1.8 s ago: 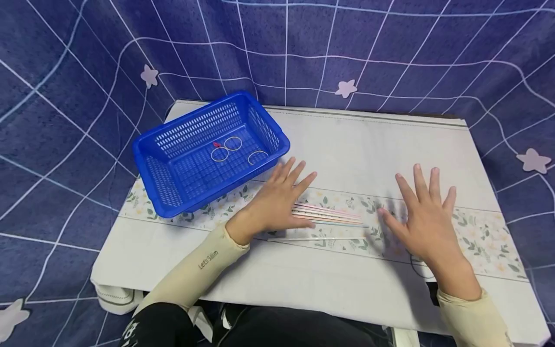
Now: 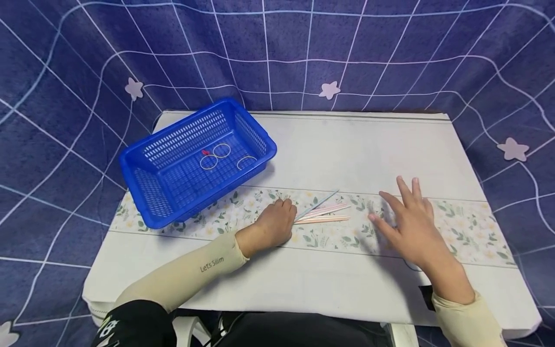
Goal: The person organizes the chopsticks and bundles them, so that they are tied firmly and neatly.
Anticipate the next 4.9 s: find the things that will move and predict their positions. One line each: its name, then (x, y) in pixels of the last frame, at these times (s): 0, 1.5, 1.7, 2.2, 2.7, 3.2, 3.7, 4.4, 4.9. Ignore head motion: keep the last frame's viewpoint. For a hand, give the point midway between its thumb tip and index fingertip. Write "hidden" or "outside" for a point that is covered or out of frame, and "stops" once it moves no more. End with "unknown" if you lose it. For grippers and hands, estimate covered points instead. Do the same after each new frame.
bundle of pale chopsticks: (302, 217) (301, 216) (304, 215) (323, 213) (336, 210) (332, 214) (334, 217) (331, 216) (329, 218)
blue-green rubber band: (415, 260) (415, 260) (415, 260) (415, 260) (415, 260) (415, 260) (415, 260) (421, 257) (414, 240)
left hand: (283, 218) (311, 215) (317, 218) (299, 214) (301, 212) (301, 218) (306, 224) (294, 220) (295, 224)

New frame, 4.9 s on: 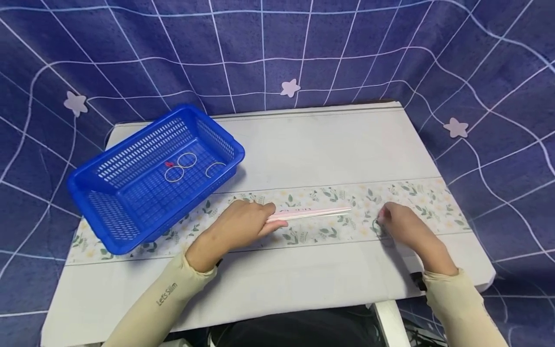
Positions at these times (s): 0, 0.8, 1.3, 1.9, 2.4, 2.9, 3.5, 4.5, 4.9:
bundle of pale chopsticks: (301, 214) (292, 209) (289, 200) (284, 191) (286, 189) (292, 190) (294, 212) (284, 196) (284, 196)
blue-green rubber band: (381, 223) (335, 204) (313, 208) (317, 192) (312, 187) (316, 188) (331, 206) (320, 194) (319, 191)
left hand: (268, 224) (265, 220) (260, 214) (257, 206) (261, 205) (261, 206) (257, 225) (255, 215) (256, 214)
right hand: (375, 219) (335, 201) (314, 237) (311, 216) (305, 232) (312, 220) (344, 197) (311, 230) (317, 211)

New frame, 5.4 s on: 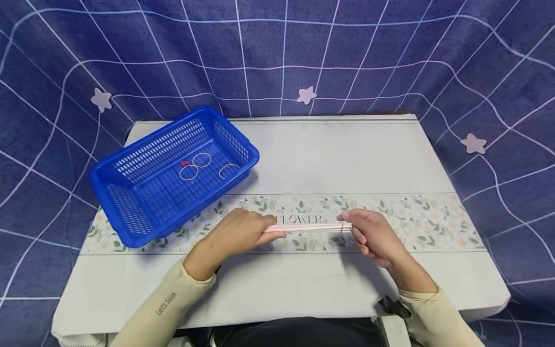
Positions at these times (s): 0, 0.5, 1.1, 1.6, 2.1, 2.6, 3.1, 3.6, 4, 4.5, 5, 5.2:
bundle of pale chopsticks: (302, 227) (302, 220) (302, 204) (299, 209) (307, 213) (309, 230) (305, 207) (303, 209) (299, 212) (305, 209) (309, 234) (307, 233)
blue-green rubber band: (342, 228) (336, 219) (340, 196) (334, 202) (344, 210) (345, 229) (340, 202) (339, 201) (337, 206) (340, 203) (344, 235) (343, 233)
left hand: (267, 235) (278, 228) (274, 217) (274, 220) (273, 227) (277, 237) (278, 219) (278, 220) (277, 223) (273, 224) (272, 241) (275, 239)
right hand: (336, 217) (325, 213) (328, 216) (324, 233) (344, 216) (343, 218) (327, 219) (333, 225) (329, 232) (340, 224) stops

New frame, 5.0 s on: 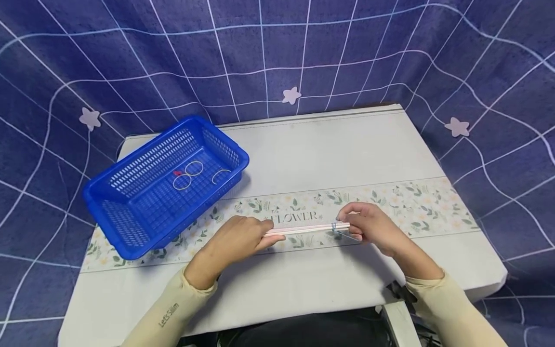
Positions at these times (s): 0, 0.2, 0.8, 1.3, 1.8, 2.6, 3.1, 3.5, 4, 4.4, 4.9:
bundle of pale chopsticks: (301, 229) (299, 228) (297, 208) (299, 210) (298, 220) (290, 204) (291, 211) (294, 209) (297, 214) (299, 211) (310, 217)
blue-green rubber band: (336, 227) (334, 225) (329, 201) (333, 209) (329, 220) (317, 203) (312, 209) (312, 208) (307, 213) (306, 210) (304, 217)
left hand: (266, 239) (269, 238) (264, 223) (267, 223) (272, 228) (269, 215) (272, 220) (272, 220) (275, 223) (275, 221) (279, 225)
right hand: (334, 219) (333, 216) (341, 203) (330, 213) (315, 224) (312, 207) (302, 213) (308, 213) (297, 217) (301, 214) (292, 218)

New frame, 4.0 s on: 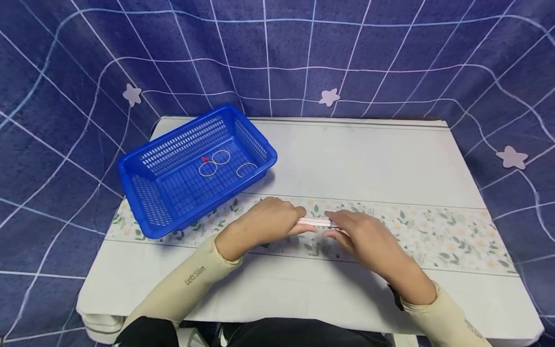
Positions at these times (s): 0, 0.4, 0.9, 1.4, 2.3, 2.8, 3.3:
bundle of pale chopsticks: (320, 223) (323, 220) (333, 228) (324, 223) (330, 221) (322, 217) (318, 220)
blue-green rubber band: (331, 224) (331, 220) (327, 227) (321, 222) (326, 220) (319, 216) (319, 220)
right hand: (319, 226) (325, 224) (315, 226) (335, 206) (365, 188) (333, 211) (333, 225)

